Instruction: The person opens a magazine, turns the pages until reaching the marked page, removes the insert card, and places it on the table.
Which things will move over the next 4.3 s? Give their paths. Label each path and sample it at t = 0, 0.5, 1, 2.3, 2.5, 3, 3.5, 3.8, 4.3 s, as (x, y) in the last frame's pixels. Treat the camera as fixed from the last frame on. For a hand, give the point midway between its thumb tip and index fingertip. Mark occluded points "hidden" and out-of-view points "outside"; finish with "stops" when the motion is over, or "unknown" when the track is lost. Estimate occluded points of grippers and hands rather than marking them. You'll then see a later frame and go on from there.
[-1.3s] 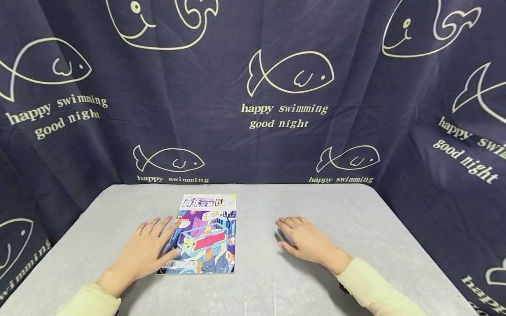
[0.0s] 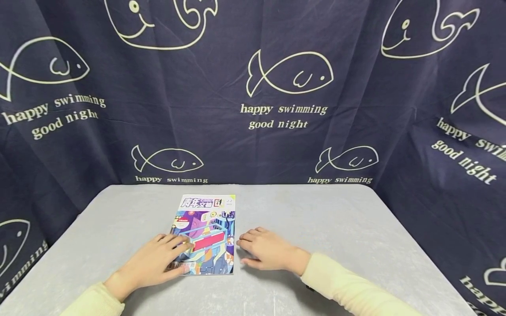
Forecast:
right hand: (243, 254) (234, 263) (231, 268) (232, 270) (232, 268) (233, 268) (235, 268) (235, 265) (232, 260)

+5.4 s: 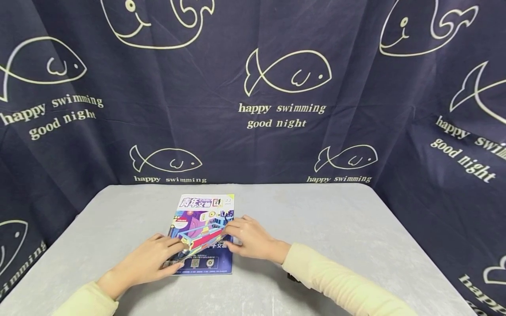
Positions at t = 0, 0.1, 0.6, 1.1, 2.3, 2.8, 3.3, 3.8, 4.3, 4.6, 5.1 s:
colorful magazine: (200, 233) (200, 233) (200, 234) (199, 234) (195, 232) (193, 231) (191, 231) (189, 231) (187, 230) stops
left hand: (189, 258) (188, 256) (185, 248) (178, 241) (170, 235) (171, 238) (168, 240) (169, 243) (166, 244) stops
right hand: (228, 242) (228, 239) (228, 237) (228, 248) (228, 266) (228, 268) (229, 268) (229, 269) (231, 270) stops

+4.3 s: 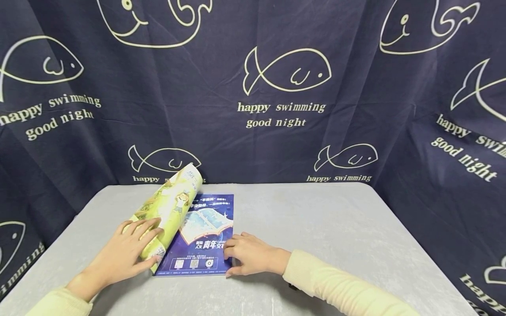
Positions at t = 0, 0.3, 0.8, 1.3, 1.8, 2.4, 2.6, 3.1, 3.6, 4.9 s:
colorful magazine: (186, 231) (184, 230) (182, 230) (182, 230) (180, 230) (177, 232) (174, 233) (172, 233) stops
left hand: (165, 245) (164, 245) (163, 245) (162, 245) (160, 246) (160, 249) (162, 251) (165, 254) (166, 258) (170, 262)
right hand: (230, 270) (231, 271) (232, 272) (232, 266) (231, 264) (231, 261) (230, 261) (232, 260) (232, 258) (228, 251)

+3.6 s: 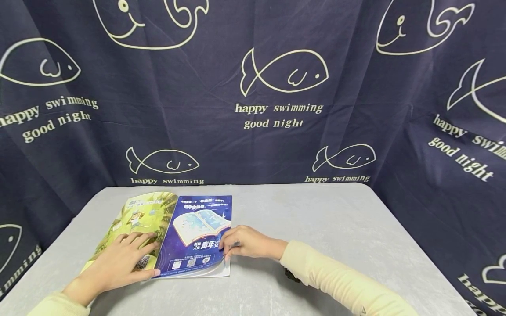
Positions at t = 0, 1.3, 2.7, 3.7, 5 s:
left hand: (163, 260) (167, 263) (170, 263) (170, 260) (158, 244)
right hand: (230, 259) (226, 252) (222, 243) (223, 233) (230, 261)

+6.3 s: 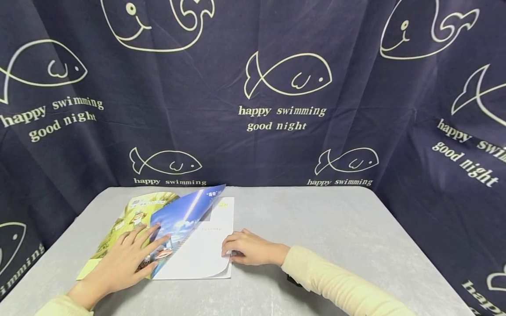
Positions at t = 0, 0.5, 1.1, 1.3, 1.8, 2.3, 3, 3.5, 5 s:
left hand: (166, 250) (167, 253) (167, 252) (168, 254) (168, 256) (164, 260) (171, 263) (172, 265) (169, 257)
right hand: (231, 261) (231, 259) (231, 256) (231, 256) (230, 253) (228, 249) (226, 244) (224, 241) (228, 234)

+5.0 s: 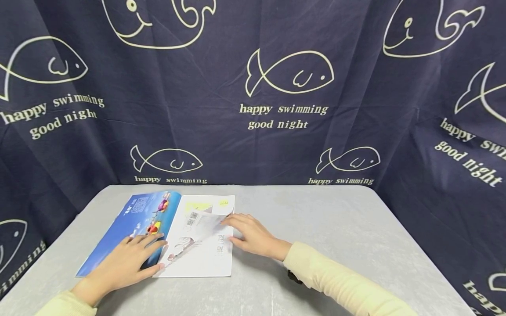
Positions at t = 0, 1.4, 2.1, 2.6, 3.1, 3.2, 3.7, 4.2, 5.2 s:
left hand: (170, 255) (162, 244) (168, 247) (169, 249) (171, 252) (171, 252) (171, 253) (166, 255) (167, 258)
right hand: (229, 233) (232, 260) (232, 260) (232, 258) (231, 257) (231, 257) (231, 256) (232, 255) (230, 252)

